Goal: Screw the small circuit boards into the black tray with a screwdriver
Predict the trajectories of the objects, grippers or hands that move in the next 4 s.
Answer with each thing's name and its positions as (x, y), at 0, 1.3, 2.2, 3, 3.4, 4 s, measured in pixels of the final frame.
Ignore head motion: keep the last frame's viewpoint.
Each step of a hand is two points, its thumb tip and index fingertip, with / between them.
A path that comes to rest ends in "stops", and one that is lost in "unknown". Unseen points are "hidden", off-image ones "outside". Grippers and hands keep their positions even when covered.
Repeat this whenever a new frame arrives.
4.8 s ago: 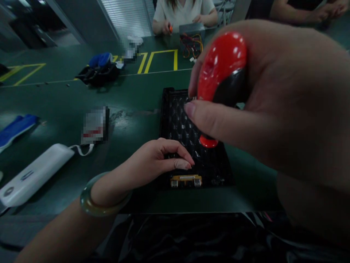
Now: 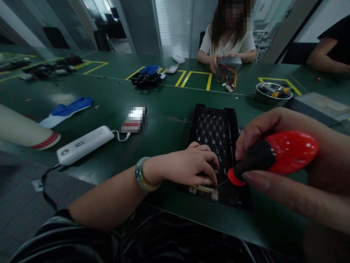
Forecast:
red and black screwdriver: (268, 157) (318, 120) (275, 117) (269, 127) (253, 133) (250, 131)
left hand: (212, 184)/(215, 186) (205, 149)/(210, 150) (209, 143)/(209, 143) (207, 147)/(207, 144) (208, 152)/(211, 150) (215, 169)/(214, 167)
right hand: (244, 179)/(242, 153) (270, 131)/(284, 110) (253, 118)/(266, 106) (253, 128)/(260, 116) (241, 137)/(245, 122) (241, 138)/(243, 123)

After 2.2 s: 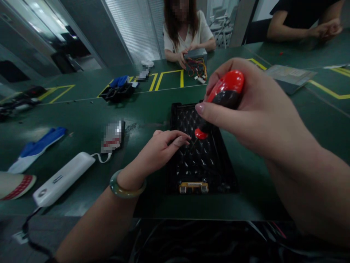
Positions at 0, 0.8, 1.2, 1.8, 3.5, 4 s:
red and black screwdriver: (220, 102) (222, 111) (213, 121) (209, 120) (243, 116) (222, 125)
left hand: (185, 140)/(188, 139) (187, 143)/(187, 140) (188, 149)/(192, 145) (196, 163)/(196, 161) (205, 172)/(211, 172) (204, 173)/(210, 172)
right hand: (202, 108)/(210, 94) (208, 117)/(212, 104) (203, 127)/(204, 112) (202, 129)/(202, 114) (221, 123)/(224, 111) (208, 133)/(211, 121)

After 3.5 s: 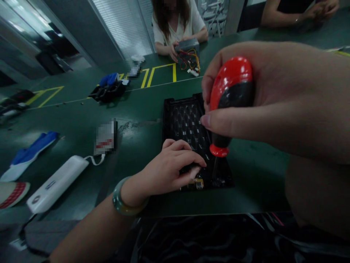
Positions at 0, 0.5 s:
red and black screwdriver: (229, 106) (209, 118)
right hand: (205, 116)/(209, 102) (195, 127)/(198, 115)

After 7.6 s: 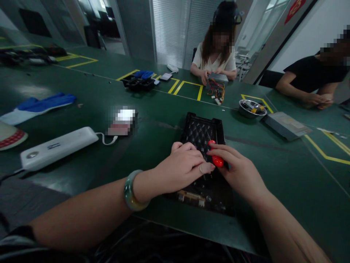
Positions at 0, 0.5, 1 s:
left hand: (214, 169)/(208, 175) (196, 139)/(195, 141) (183, 138)/(182, 123)
right hand: (219, 161)/(208, 154) (221, 168)/(201, 162) (221, 155)/(225, 138)

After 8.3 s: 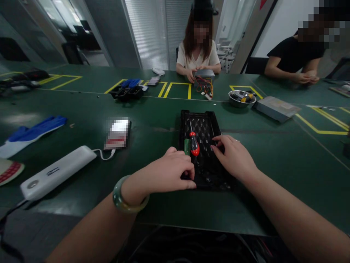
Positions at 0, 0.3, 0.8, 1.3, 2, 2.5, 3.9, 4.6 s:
small green and yellow circuit board: (187, 146) (187, 146) (187, 146) (188, 146) (189, 145) (192, 143) (191, 179) (193, 174)
left hand: (196, 183)/(190, 180) (193, 182)/(191, 180) (196, 178)/(194, 181) (188, 154)/(189, 145) (189, 147)/(190, 147) (184, 138)/(186, 141) (204, 159)/(208, 149) (195, 144)/(198, 140)
right hand: (213, 145)/(214, 140) (216, 150)/(214, 148) (210, 181)/(211, 179) (212, 165)/(209, 163) (196, 176)/(196, 178) (215, 156)/(213, 155) (208, 178)/(204, 174) (206, 177)/(197, 172)

